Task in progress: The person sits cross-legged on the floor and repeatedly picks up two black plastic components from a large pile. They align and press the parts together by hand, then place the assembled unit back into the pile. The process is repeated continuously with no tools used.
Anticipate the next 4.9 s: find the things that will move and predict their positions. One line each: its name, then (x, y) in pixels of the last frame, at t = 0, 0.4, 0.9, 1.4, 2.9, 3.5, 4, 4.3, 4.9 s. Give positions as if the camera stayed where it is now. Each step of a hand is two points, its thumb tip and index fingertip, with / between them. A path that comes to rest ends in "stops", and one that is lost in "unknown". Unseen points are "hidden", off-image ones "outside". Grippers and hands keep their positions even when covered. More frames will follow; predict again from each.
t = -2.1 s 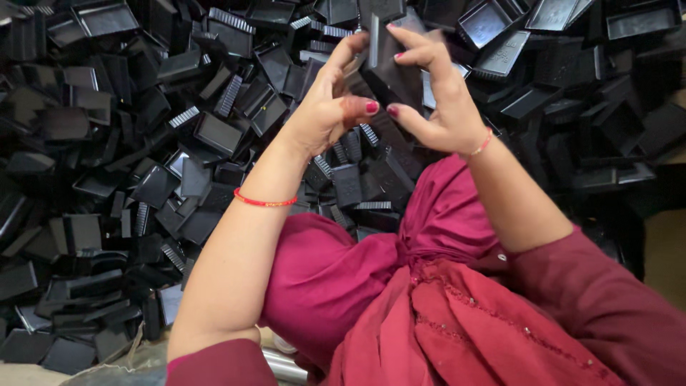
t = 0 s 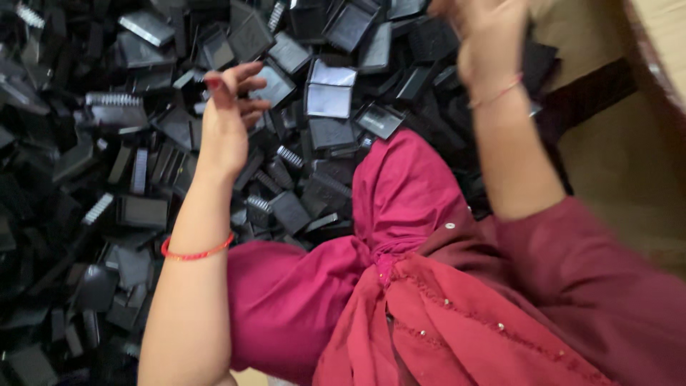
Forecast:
ribbed black plastic case: hidden (294, 153) (280, 154) (274, 96) (275, 110) (398, 16) hidden hidden hidden
ribbed black plastic tray: (328, 101) (328, 101) (328, 101) (328, 101) (328, 101) (328, 101) (328, 101) (333, 96) (209, 93)
left hand: (211, 80)/(255, 67) (200, 96)/(231, 92) (229, 98)/(240, 98) (263, 101)/(242, 77) (270, 113)/(249, 64) (279, 73)/(273, 37) (192, 84)/(228, 61) (156, 106)/(206, 92) (240, 107)/(173, 70)
right hand: (427, 7)/(426, 2) (301, 163)/(296, 145) (293, 172)/(282, 152) (292, 122)/(280, 80) (291, 143)/(288, 96) (399, 28)/(402, 32) (417, 4)/outside (344, 115)/(339, 108) (267, 118)/(255, 108)

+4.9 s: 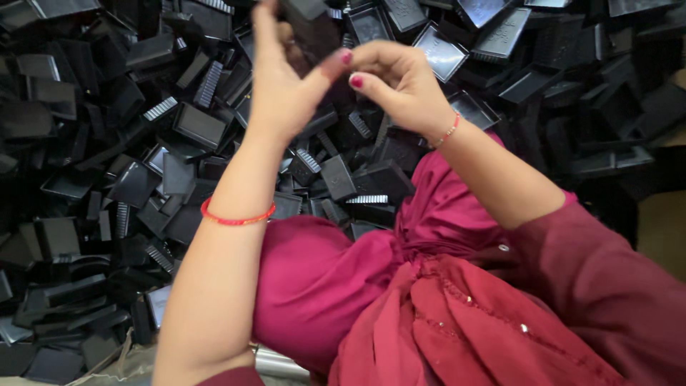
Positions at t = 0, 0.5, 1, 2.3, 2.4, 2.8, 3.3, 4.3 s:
ribbed black plastic tray: (316, 32) (156, 36) (119, 108) (275, 61) (286, 57) (392, 58) (404, 78) hidden
black plastic lid: hidden hidden (312, 91) (301, 62) (320, 59) (463, 28) (421, 91) hidden
left hand: (342, 59)/outside (190, 39)/(92, 21) (103, 100)/(99, 101) (308, 85)/(263, 14) (321, 85)/(278, 9) (421, 100)/outside (412, 102)/(373, 17) (293, 1)/outside
right hand: (362, 80)/(353, 64) (287, 164)/(259, 148) (325, 95)/(318, 88) (330, 93)/(301, 36) (343, 94)/(318, 38) (482, 77)/(487, 4) (409, 135)/(425, 63) outside

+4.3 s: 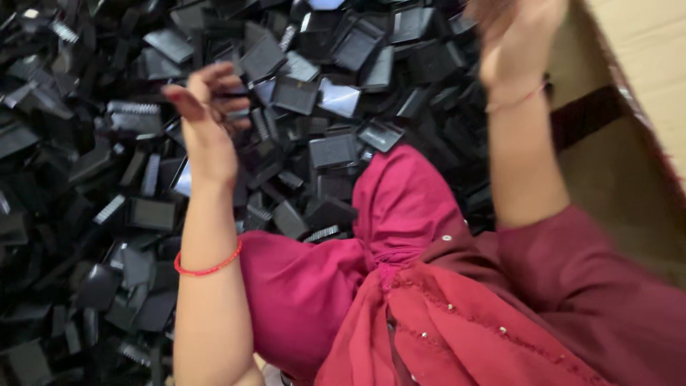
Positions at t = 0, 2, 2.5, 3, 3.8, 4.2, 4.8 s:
black plastic lid: hidden (279, 129) (287, 128) (213, 129) (211, 110) (297, 46) (249, 137)
left hand: (165, 91)/(231, 66) (79, 141)/(36, 149) (203, 116)/(194, 120) outside (65, 203)/(69, 205) unknown
right hand: outside (297, 144)/(278, 124) (309, 145)/(287, 127) (235, 147)/(208, 129) (228, 124)/(206, 110) (299, 52)/(296, 28) (273, 163)/(244, 148)

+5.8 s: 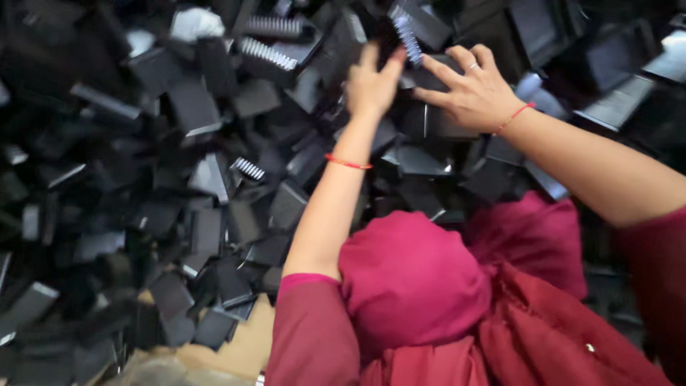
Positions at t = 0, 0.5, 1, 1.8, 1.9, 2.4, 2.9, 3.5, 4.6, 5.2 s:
black plastic lid: (434, 84) (631, 80) (545, 180) (592, 141) (624, 124) (676, 128) (666, 161) (641, 157) hidden hidden
ribbed black plastic tray: hidden hidden hidden (544, 29) (600, 68) (592, 142) (592, 144) (618, 151) hidden hidden
left hand: (399, 56)/(369, 45) (436, 87)/(442, 75) outside (517, 51)/outside (566, 84)/(578, 8) (599, 173)/(581, 61) (590, 169)/(588, 65) (619, 174)/(599, 78) (551, 66)/(531, 73) (442, 40)/(438, 40)
right hand: (447, 103)/(420, 91) (603, 120)/(618, 91) (540, 204)/(558, 170) (621, 154)/(601, 120) (663, 140)/(635, 100) (667, 170)/outside outside (619, 197)/(645, 129) unknown

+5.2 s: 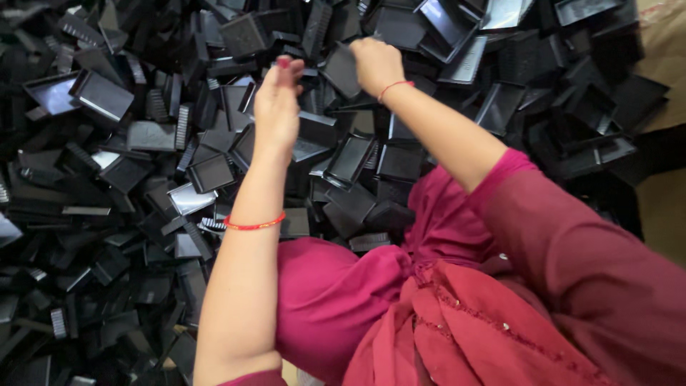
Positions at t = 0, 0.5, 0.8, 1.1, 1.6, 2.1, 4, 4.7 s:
ribbed black plastic tray: (343, 70) (310, 68) (311, 82) (324, 74) (309, 77) (341, 72) hidden hidden
black plastic lid: hidden hidden hidden (343, 129) (331, 130) (364, 37) hidden hidden
left hand: (284, 66)/(299, 66) (308, 59)/(277, 38) (311, 79)/(280, 48) (321, 68)/(293, 39) (315, 74)/(278, 39) (331, 65)/(309, 35) (328, 51)/(351, 49) (303, 76)/(335, 80)
right hand: (350, 63)/(349, 44) (324, 56)/(322, 55) (358, 78)/(344, 48) (346, 88)/(341, 72) (332, 119)/(313, 89) (370, 58)/(367, 35) outside (353, 123)/(374, 110)

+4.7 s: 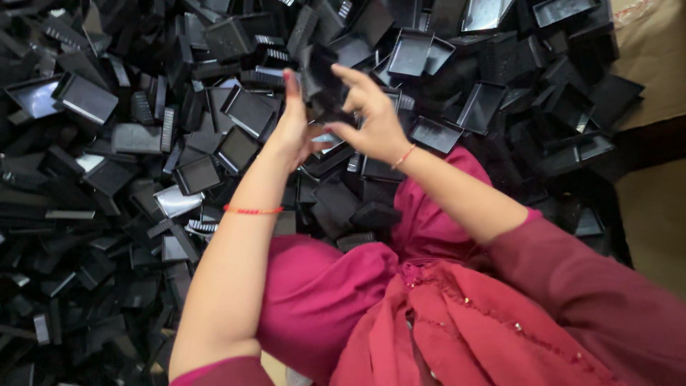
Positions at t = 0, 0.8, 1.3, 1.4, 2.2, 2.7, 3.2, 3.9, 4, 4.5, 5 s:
ribbed black plastic case: (324, 84) (330, 68) (355, 72) (360, 73) (352, 93) (424, 76) hidden hidden hidden hidden hidden
ribbed black plastic tray: hidden hidden hidden hidden hidden hidden hidden (328, 69) (312, 97) (285, 102) (330, 95)
left hand: (284, 78)/(317, 82) (331, 103)/(316, 58) (338, 90)/(318, 63) (331, 79)/(299, 54) (347, 98)/(331, 52) (375, 70)/(372, 60) (263, 49)/(303, 57) (287, 82)/(284, 71) (292, 78)/(311, 85) (251, 71)/(256, 65) (325, 82)/(314, 54)
right hand: (334, 125)/(354, 111) (339, 107)/(363, 28) (370, 101)/(378, 39) (382, 92)/(393, 37) (359, 126)/(358, 63) (437, 96)/(436, 76) (461, 31)/(463, 20) (340, 78)/(340, 76) (332, 88)/(330, 93) (340, 73)/(335, 28) (335, 79)/(356, 21)

